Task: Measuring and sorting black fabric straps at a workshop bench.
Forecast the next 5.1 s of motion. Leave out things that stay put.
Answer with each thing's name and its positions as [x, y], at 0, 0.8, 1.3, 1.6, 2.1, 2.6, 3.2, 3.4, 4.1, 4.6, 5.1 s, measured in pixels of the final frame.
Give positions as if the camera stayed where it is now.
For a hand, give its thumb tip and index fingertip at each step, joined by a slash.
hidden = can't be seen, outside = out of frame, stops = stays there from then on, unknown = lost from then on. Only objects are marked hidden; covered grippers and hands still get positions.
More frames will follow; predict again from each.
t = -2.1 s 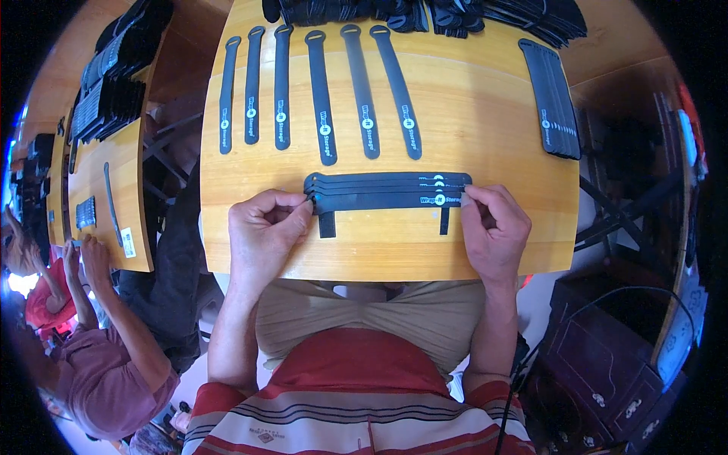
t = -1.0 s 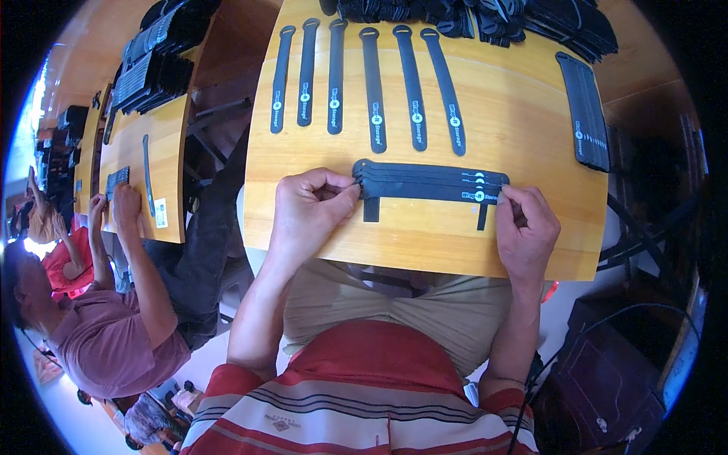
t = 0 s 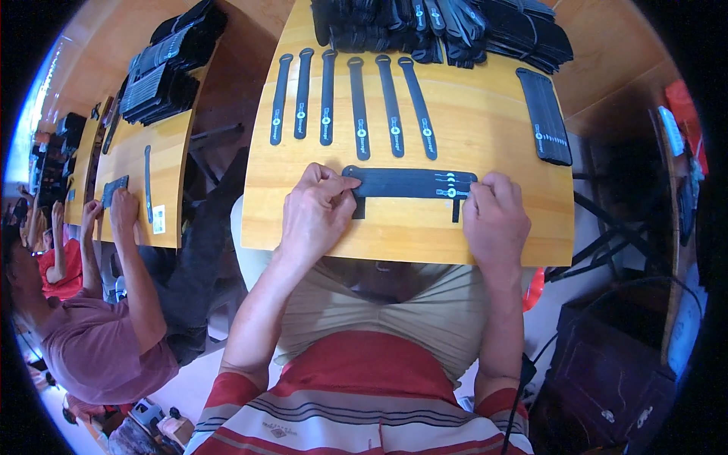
black fabric strap with logo: [420, 107] [420, 107] [420, 107] [431, 99] [447, 95] [443, 101] [437, 106] [432, 107] [450, 110] [380, 209] [379, 227]
left hand: [346, 198]/[352, 183] [340, 205]/[350, 185] [337, 212]/[344, 183] [350, 212]/[352, 189] [348, 211]/[349, 190] [362, 174]/[363, 153] [419, 65]/[423, 54] [415, 61]/[417, 51] [445, 82]/[435, 60] [321, 180]/[344, 170] [328, 217]/[333, 214]
right hand: [473, 199]/[474, 191] [447, 219]/[465, 189] [422, 145]/[438, 140] [452, 136]/[457, 132] [469, 124]/[466, 130] [462, 131]/[464, 128] [457, 137]/[453, 135] [460, 140]/[456, 139] [469, 175]/[470, 166] [451, 234]/[452, 229] [465, 229]/[468, 226]

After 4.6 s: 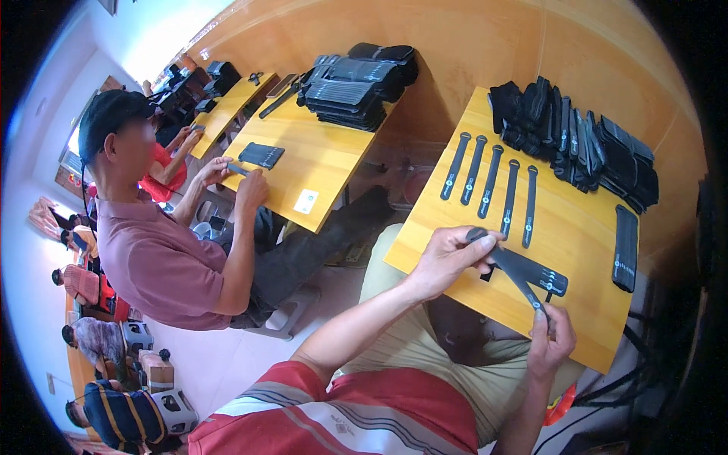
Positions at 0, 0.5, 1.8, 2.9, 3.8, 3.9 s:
black fabric strap with logo: [513, 273] [501, 289] [504, 297] [520, 278] stops
left hand: [488, 238]/[498, 238] [469, 267]/[470, 267] [459, 280]/[460, 276] [474, 263]/[472, 263] stops
right hand: [539, 315]/[541, 312] [547, 317]/[549, 316] [551, 321]/[553, 314] [561, 303]/[564, 298] stops

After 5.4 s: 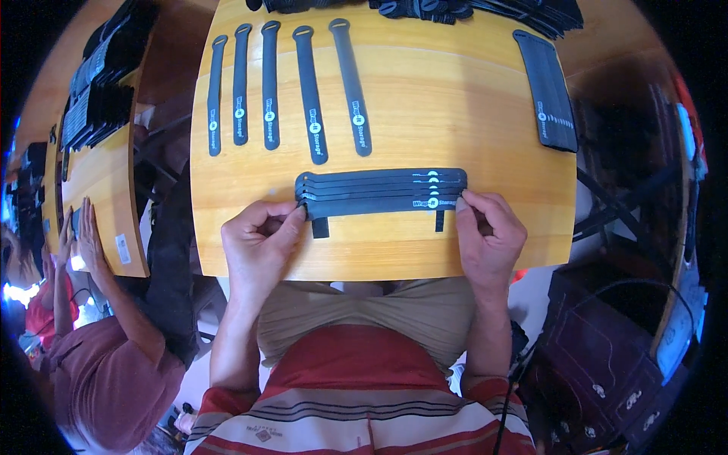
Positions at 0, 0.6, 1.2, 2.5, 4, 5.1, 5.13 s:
black fabric strap with logo: [351, 85] [351, 85] [351, 85] [351, 85] [351, 85] [398, 69] [388, 65]
left hand: [299, 212]/[296, 212] [304, 212]/[302, 211] [305, 210]/[301, 211] [302, 210]/[299, 211] [345, 240]/[330, 191] [327, 247]/[312, 192] [325, 246]/[310, 192]
right hand: [462, 203]/[464, 197] [465, 203]/[467, 196] [467, 202]/[467, 194] [462, 201]/[464, 193] [373, 235]/[386, 187] [429, 125]/[434, 118] [430, 130]/[435, 123]

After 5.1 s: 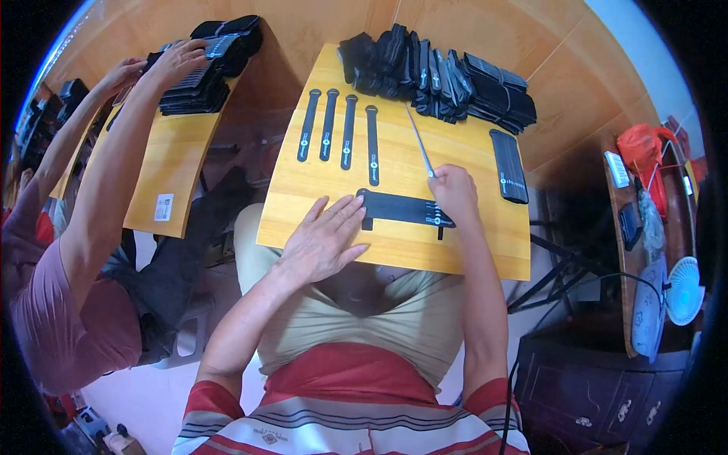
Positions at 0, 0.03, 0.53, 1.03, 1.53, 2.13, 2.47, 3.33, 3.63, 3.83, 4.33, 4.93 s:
black fabric strap with logo: [421, 144] [416, 141] [378, 238] [393, 230] [406, 225] stops
left hand: [362, 245]/[359, 206] [361, 244]/[358, 205] [340, 225]/[345, 222] [345, 225]/[347, 223] [353, 221]/[354, 224] [351, 217]/[351, 221] [351, 221]/[349, 222] stops
right hand: [432, 182]/[435, 179] [434, 184]/[436, 182] [422, 271]/[422, 263] [445, 246]/[440, 238] [453, 233]/[452, 224] [454, 228]/[454, 222] [454, 228]/[453, 224] stops

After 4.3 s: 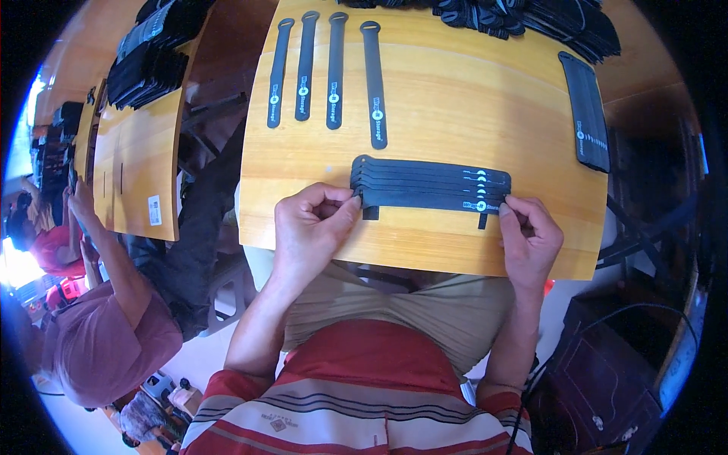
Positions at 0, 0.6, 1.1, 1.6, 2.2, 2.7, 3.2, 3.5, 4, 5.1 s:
left hand: [356, 200]/[351, 201] [354, 201]/[352, 202] [352, 201]/[349, 205] [351, 202]/[347, 204] [352, 203]/[348, 205] [353, 201]/[349, 205] [354, 199]/[351, 199] [352, 197]/[347, 197] [354, 191]/[344, 186] [366, 239]/[358, 186]
right hand: [504, 209]/[506, 202] [504, 209]/[505, 203] [503, 209]/[504, 201] [501, 209]/[502, 201] [503, 209]/[504, 203] [502, 208]/[503, 203] [502, 206]/[503, 200] [502, 204]/[503, 196] [476, 210]/[486, 194] [475, 226]/[495, 197]

